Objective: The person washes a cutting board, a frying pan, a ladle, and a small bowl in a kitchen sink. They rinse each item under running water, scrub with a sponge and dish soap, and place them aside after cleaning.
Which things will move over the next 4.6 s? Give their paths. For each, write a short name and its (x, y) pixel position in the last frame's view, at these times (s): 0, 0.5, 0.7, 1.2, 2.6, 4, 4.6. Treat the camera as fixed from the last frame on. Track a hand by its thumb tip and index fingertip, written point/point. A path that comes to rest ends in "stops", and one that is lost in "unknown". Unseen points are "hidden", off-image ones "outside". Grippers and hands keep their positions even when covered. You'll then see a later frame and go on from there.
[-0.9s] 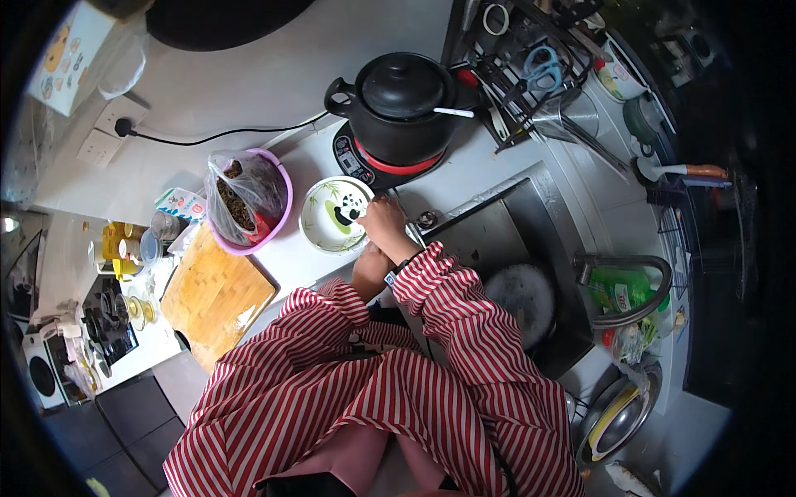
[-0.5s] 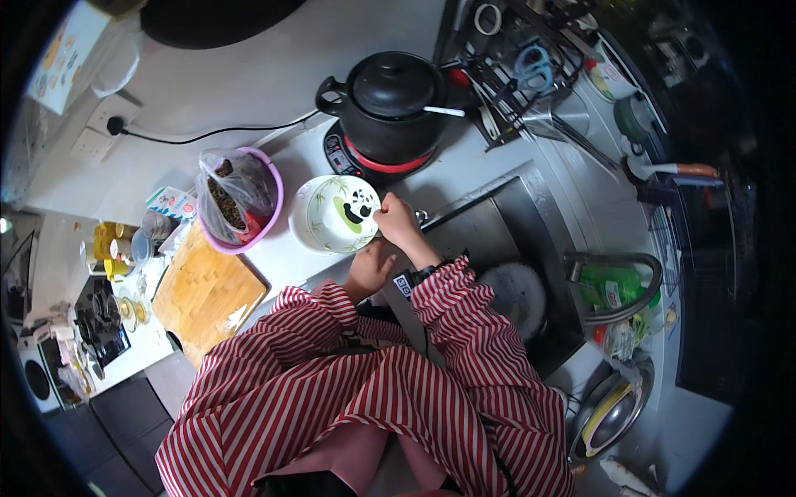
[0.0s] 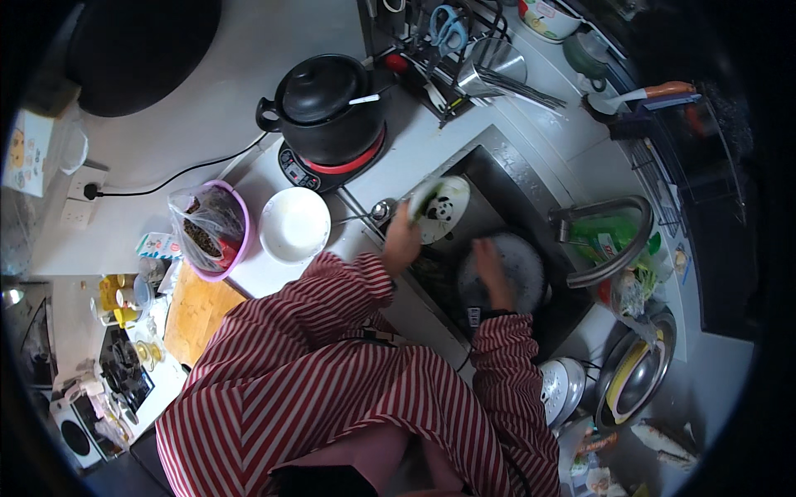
panda-patterned bowl: (439, 209) (498, 249) (497, 262) (471, 285) (471, 276) stops
left hand: (413, 223)/(413, 204) (483, 253)/(489, 234) (482, 265)/(488, 246) (471, 270)/(459, 266) (446, 284)/(451, 266) (491, 263)/(474, 267) (467, 276)/(467, 257)
right hand: (474, 243)/(474, 243) (497, 286)/(504, 282) (503, 299)/(510, 296) (482, 281)/(483, 276) (478, 288)/(482, 285) (467, 278)/(471, 270) (472, 290)/(474, 280)

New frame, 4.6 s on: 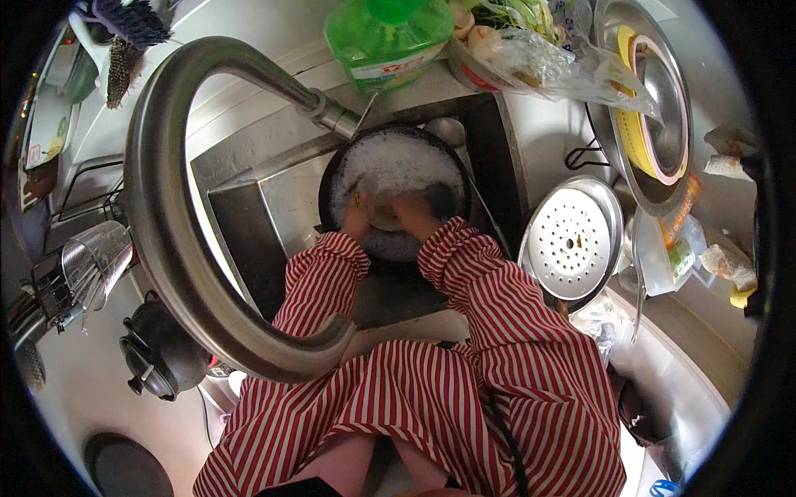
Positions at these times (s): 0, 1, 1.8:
panda-patterned bowl: (383, 203) (385, 189) (385, 185)
left hand: (379, 213)/(362, 194) (344, 190)/(361, 179) (368, 184)/(364, 164)
right hand: (399, 213)/(390, 200) (384, 224)/(367, 206) (384, 198)/(371, 178)

